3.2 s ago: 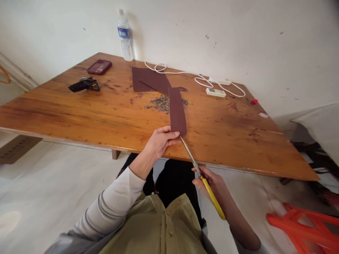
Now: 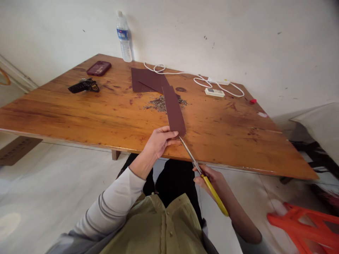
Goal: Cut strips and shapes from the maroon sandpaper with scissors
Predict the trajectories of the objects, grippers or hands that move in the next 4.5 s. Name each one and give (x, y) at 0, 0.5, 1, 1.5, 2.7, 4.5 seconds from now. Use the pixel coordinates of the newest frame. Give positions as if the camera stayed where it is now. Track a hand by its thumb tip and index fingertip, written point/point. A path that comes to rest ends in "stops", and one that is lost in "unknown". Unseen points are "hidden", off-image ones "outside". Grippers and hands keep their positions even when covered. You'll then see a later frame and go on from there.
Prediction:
maroon sandpaper strip: (174, 111) (174, 115) (170, 110) (169, 105) (172, 109) (173, 112)
scissors with red and yellow handles: (202, 176) (199, 177) (190, 177) (190, 177) hidden (192, 178)
right hand: (192, 175)/(192, 172) (191, 178)/(185, 174) (181, 178)/(180, 174) (181, 177)/(180, 173) unknown

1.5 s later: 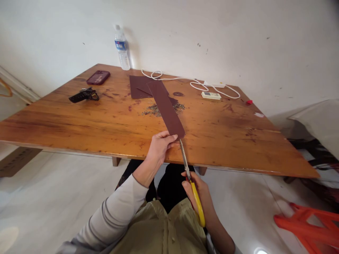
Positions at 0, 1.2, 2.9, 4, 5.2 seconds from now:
maroon sandpaper strip: (167, 111) (170, 114) (171, 117) (169, 119) (175, 117)
scissors with red and yellow handles: (191, 181) hidden (193, 181) (194, 181) (200, 179)

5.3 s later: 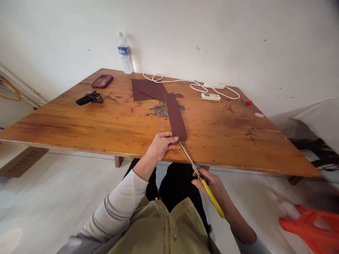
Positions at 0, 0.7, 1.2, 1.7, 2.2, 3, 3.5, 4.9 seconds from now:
scissors with red and yellow handles: (200, 178) (194, 180) (193, 180) (195, 180) (198, 179) (201, 178) (201, 179) (192, 180)
right hand: (190, 178)/(192, 177) (184, 180)/(182, 177) (184, 181)/(185, 179) (186, 182)/(184, 179) (190, 181)/(187, 175) (191, 181)/(189, 176) (191, 181)/(191, 179) (182, 179)/(182, 180)

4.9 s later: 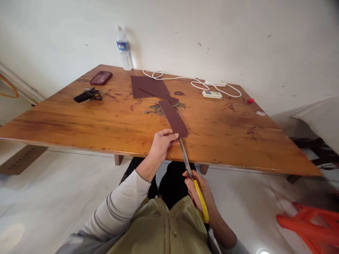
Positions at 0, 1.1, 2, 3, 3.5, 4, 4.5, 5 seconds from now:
maroon sandpaper strip: (174, 118) (172, 116) (172, 120) (182, 125) (182, 120) (182, 120) (174, 112) (176, 118)
scissors with red and yellow handles: (193, 179) (197, 178) (201, 169) (203, 153) (205, 153) (206, 153) (198, 179) (199, 181)
left hand: (183, 135)/(176, 135) (181, 131)/(173, 133) (186, 135)/(173, 139) (193, 146)/(185, 147) (195, 146)/(185, 147) (194, 143)/(184, 144) (183, 131)/(176, 133) (182, 132)/(176, 135)
right hand: (183, 178)/(183, 179) (187, 178)/(186, 174) (188, 169)/(190, 164) (189, 152)/(191, 156) (193, 152)/(195, 157) (193, 152)/(197, 152) (193, 177)/(186, 175) (189, 182)/(186, 178)

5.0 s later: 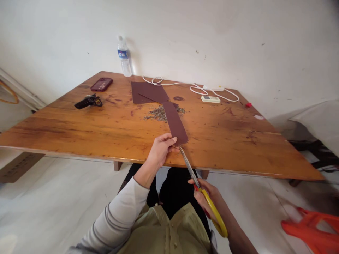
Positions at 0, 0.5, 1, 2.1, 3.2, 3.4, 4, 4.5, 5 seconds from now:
scissors with red and yellow handles: (200, 188) (202, 187) (203, 186) (202, 184) (199, 186) (200, 185) (205, 183) (203, 184) (195, 184)
right hand: (190, 189)/(186, 185) (193, 188)/(188, 185) (193, 187)/(189, 184) (191, 184)/(190, 184) (193, 187)/(186, 184) (192, 186)/(187, 183) (194, 185)/(193, 182) (192, 184)/(193, 184) (187, 185)/(184, 182)

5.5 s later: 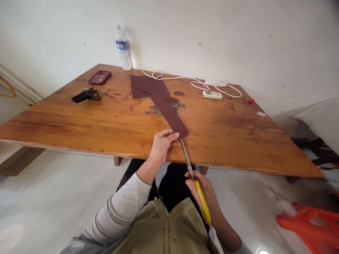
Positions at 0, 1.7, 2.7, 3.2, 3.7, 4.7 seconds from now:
maroon sandpaper strip: (170, 116) (177, 120) (179, 119) (180, 117) (176, 119) (176, 120)
scissors with red and yellow handles: (195, 180) (198, 152) (198, 146) (198, 146) (199, 156) (199, 184)
left hand: (184, 133)/(176, 137) (184, 138)/(179, 139) (187, 141)/(181, 143) (187, 140)/(181, 142) (183, 135)/(176, 138) (184, 134)/(176, 139)
right hand: (184, 181)/(186, 180) (188, 148)/(190, 146) (184, 148)/(188, 153) (186, 151)/(191, 153) (193, 149)/(189, 151) (188, 188)/(186, 181)

